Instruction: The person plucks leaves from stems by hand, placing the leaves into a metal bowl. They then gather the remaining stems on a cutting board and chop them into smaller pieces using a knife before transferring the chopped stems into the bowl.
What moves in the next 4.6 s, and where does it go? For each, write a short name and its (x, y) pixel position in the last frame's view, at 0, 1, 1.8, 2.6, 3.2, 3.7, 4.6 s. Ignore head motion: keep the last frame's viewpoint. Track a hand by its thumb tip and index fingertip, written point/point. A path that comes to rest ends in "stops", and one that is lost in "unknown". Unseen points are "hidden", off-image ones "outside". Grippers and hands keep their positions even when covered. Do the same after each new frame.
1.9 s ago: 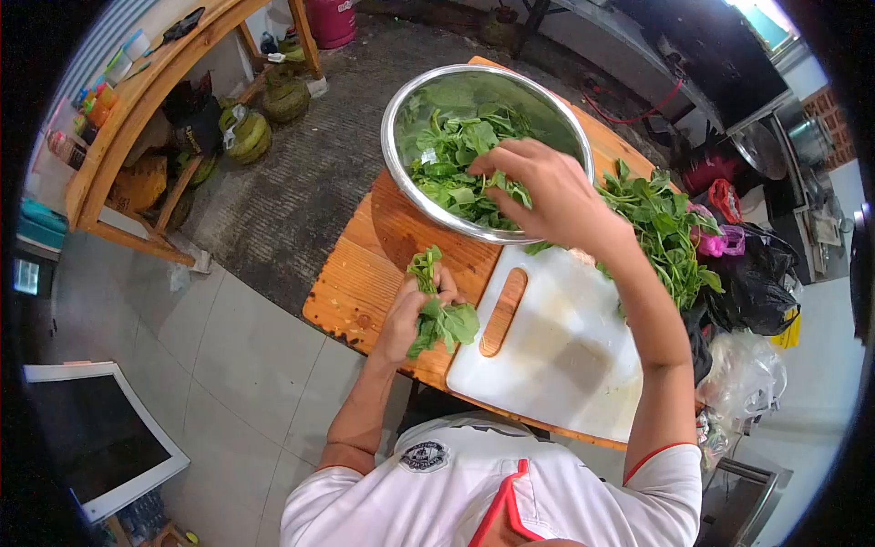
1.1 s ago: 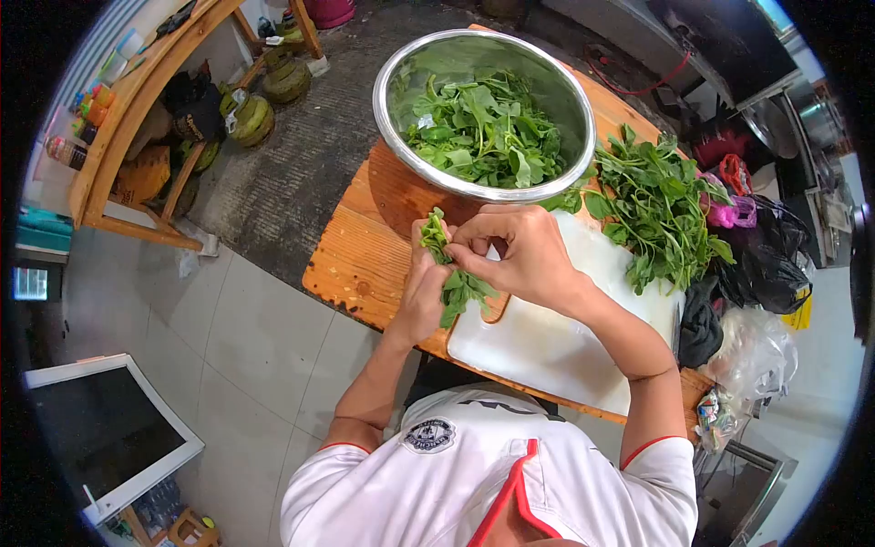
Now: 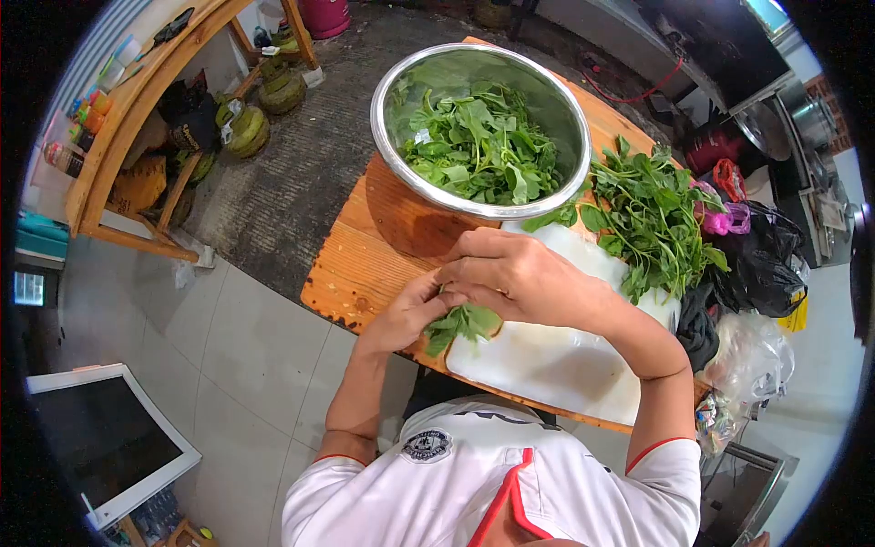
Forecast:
bunch of leafy green stems: (457, 320) (433, 299) (430, 254) (487, 305) (469, 327) (442, 275) (427, 254)
left hand: (457, 296)/(473, 277) (445, 277)/(456, 287) (413, 225)/(442, 236) (493, 300)/(504, 260) (469, 303)/(489, 293) (443, 261)/(453, 276) (413, 230)/(444, 229)
right hand: (464, 293)/(448, 279) (465, 238)/(450, 220) (533, 121)/(529, 110) (494, 289)/(499, 275) (468, 301)/(467, 286) (517, 122)/(522, 118) (550, 162)/(542, 130)

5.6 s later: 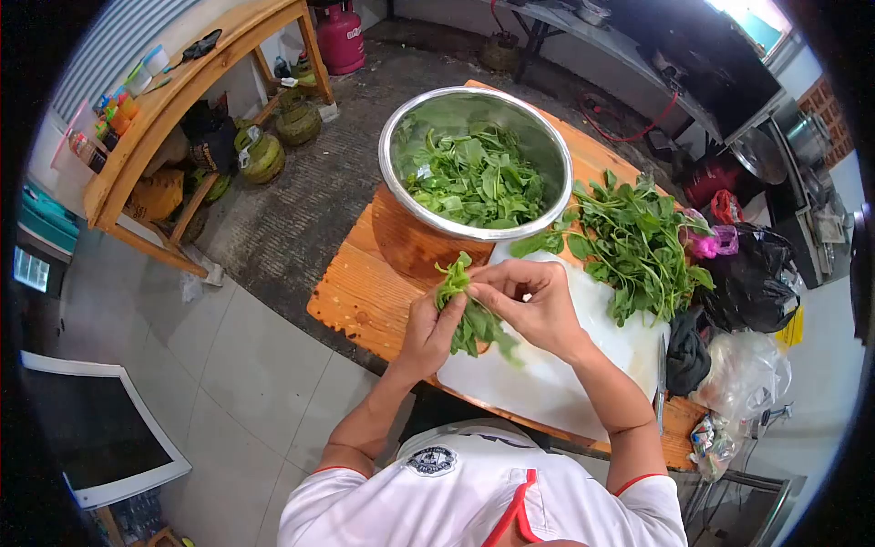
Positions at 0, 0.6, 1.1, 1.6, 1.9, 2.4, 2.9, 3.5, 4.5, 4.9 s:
bunch of leafy green stems: (462, 304) (426, 282) (429, 286) (427, 285) (422, 284) (408, 278) (432, 280) (433, 278) (429, 322) (427, 319)
leafy green sprig: hidden hidden hidden hidden (437, 136) (464, 118) (554, 127) (532, 193) hidden hidden
left hand: (463, 294)/(476, 275) (412, 265)/(422, 284) (419, 267)/(429, 287) (415, 264)/(427, 282) (412, 263)/(423, 280) (394, 254)/(409, 268) (426, 249)/(442, 260) (421, 237)/(446, 248) (423, 295)/(444, 312) (421, 295)/(442, 314)
right hand: (474, 292)/(471, 283) (436, 133)/(437, 125) (477, 182)/(476, 153) (437, 146)/(458, 133) (436, 141)/(459, 129) (469, 104)/(468, 110) (588, 85)/(570, 68) (527, 148)/(517, 144) (524, 183)/(523, 166) (504, 214)/(468, 161)

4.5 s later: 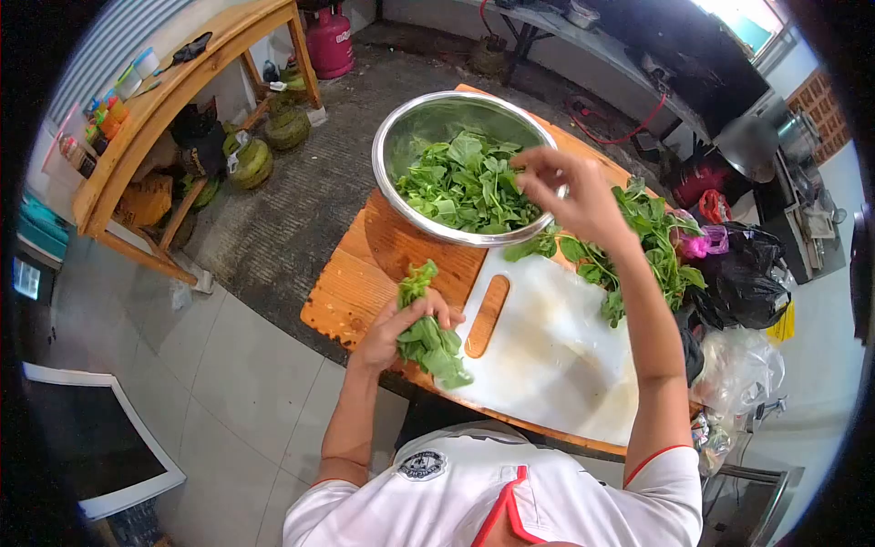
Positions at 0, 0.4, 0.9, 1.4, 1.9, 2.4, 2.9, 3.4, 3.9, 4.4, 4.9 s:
bunch of leafy green stems: (427, 328) (424, 325) (423, 322) (426, 323) (427, 322) (426, 323) (415, 324) (446, 323) (515, 339) (506, 378) (428, 308)
leafy green sprig: hidden hidden hidden hidden hidden (459, 113) (480, 125) (513, 293) (532, 354) hidden hidden
left hand: (420, 301)/(441, 318) (417, 301)/(439, 319) (416, 298)/(436, 315) (419, 299)/(438, 314) (423, 301)/(441, 317) (421, 298)/(442, 315) (417, 296)/(423, 316) (446, 281)/(458, 295) (515, 302)/(527, 309) (522, 336)/(532, 343) (443, 279)/(446, 299)
right hand: (520, 187)/(518, 171) (497, 219)/(461, 165) (507, 201)/(494, 171) (482, 171)/(472, 147) (478, 153)/(484, 152) (484, 139)/(476, 118) (512, 127)/(499, 113) (555, 247)/(543, 231) (544, 322)/(542, 312) (520, 346)/(509, 322) (500, 209)/(507, 188)

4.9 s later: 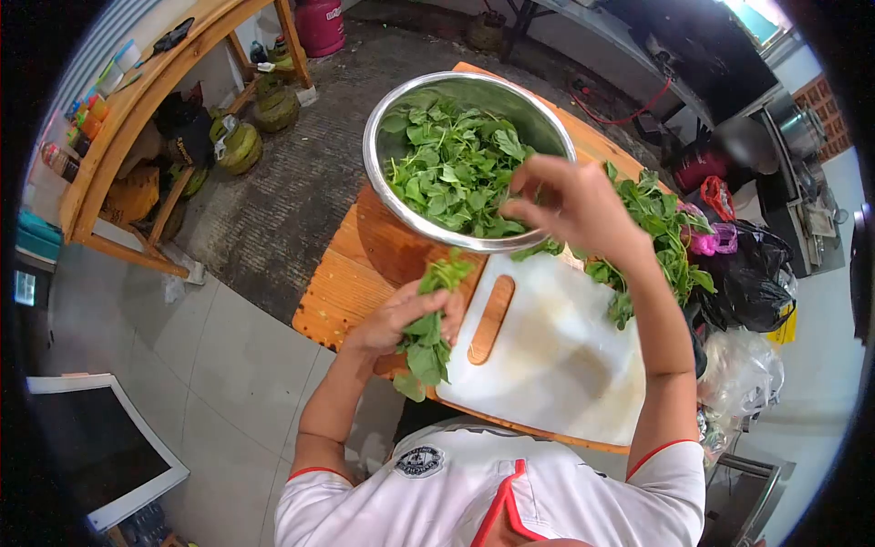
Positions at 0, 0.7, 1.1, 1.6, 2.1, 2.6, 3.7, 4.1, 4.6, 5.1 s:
bunch of leafy green stems: (429, 325) (411, 310) (417, 310) (419, 310) (423, 310) (424, 315) (420, 320) (420, 311) (501, 348) (471, 340)
leafy green sprig: hidden hidden hidden hidden (487, 135) (491, 136) (492, 99) (580, 210) (531, 357) hidden
left hand: (446, 295)/(449, 314) (410, 272)/(418, 294) (418, 274)/(423, 294) (422, 279)/(425, 300) (425, 280)/(431, 301) (424, 280)/(431, 299) (422, 279)/(428, 297) (413, 268)/(433, 278) (497, 303)/(515, 295) (477, 308)/(492, 310)
right hand: (511, 215)/(519, 189) (539, 133)/(531, 119) (480, 220)/(439, 166) (507, 147)/(492, 126) (530, 116)/(507, 104) (524, 139)/(511, 107) (550, 102)/(539, 88) (617, 149)/(601, 138) (520, 305)/(533, 308) (580, 184)/(571, 167)

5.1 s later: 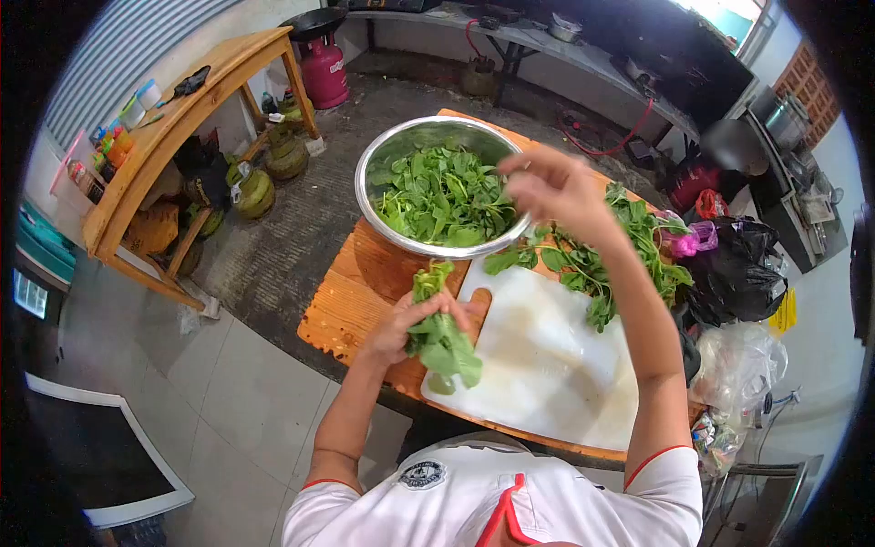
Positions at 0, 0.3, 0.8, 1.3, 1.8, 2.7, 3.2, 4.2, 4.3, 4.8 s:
bunch of leafy green stems: (439, 328) (394, 329) (394, 327) (397, 325) (399, 325) (405, 327) (402, 328) (424, 337) stops
left hand: (441, 299)/(457, 303) (390, 296)/(396, 310) (389, 298)/(398, 312) (392, 297)/(401, 314) (399, 296)/(403, 310) (404, 299)/(411, 313) (400, 296)/(410, 313) (421, 303)/(432, 318) stops
right hand: (507, 186)/(505, 176) (484, 183)/(480, 176) (440, 163)/(432, 155) (459, 212)/(459, 183) (450, 189)/(439, 176) (440, 192)/(425, 195) (467, 193)/(453, 165) (490, 234)/(497, 216) (491, 240)/(499, 222) (503, 210)/(484, 194)

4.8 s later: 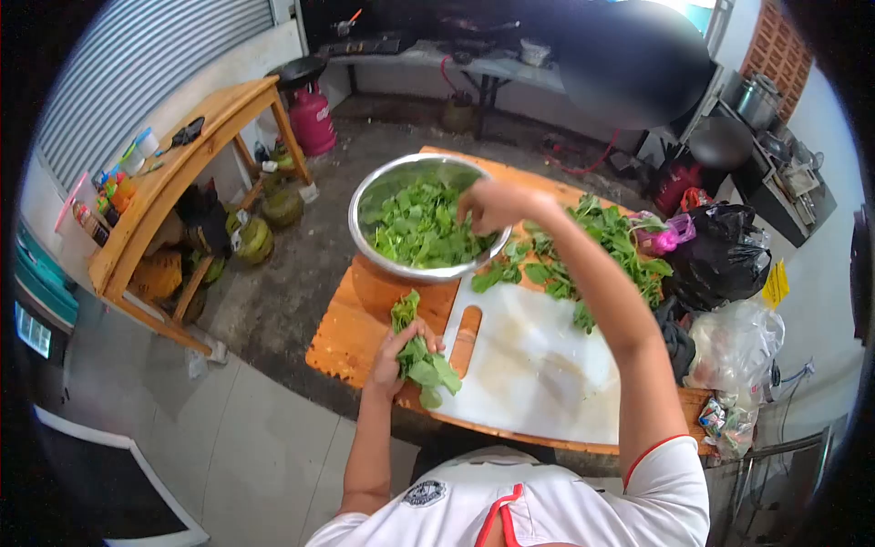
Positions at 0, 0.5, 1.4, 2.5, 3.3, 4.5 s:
leafy green sprig: (465, 235) (459, 335) (443, 344) hidden hidden hidden
left hand: (413, 323)/(421, 334) (421, 314)/(433, 324) (441, 342)/(452, 328) (420, 333)/(430, 345) (424, 335)/(433, 346) (426, 337)/(435, 348)
right hand: (481, 230)/(463, 219) (478, 309)/(464, 309) (448, 326)/(441, 319) (436, 187)/(423, 181) (459, 245)/(441, 229) (464, 179)/(464, 165)

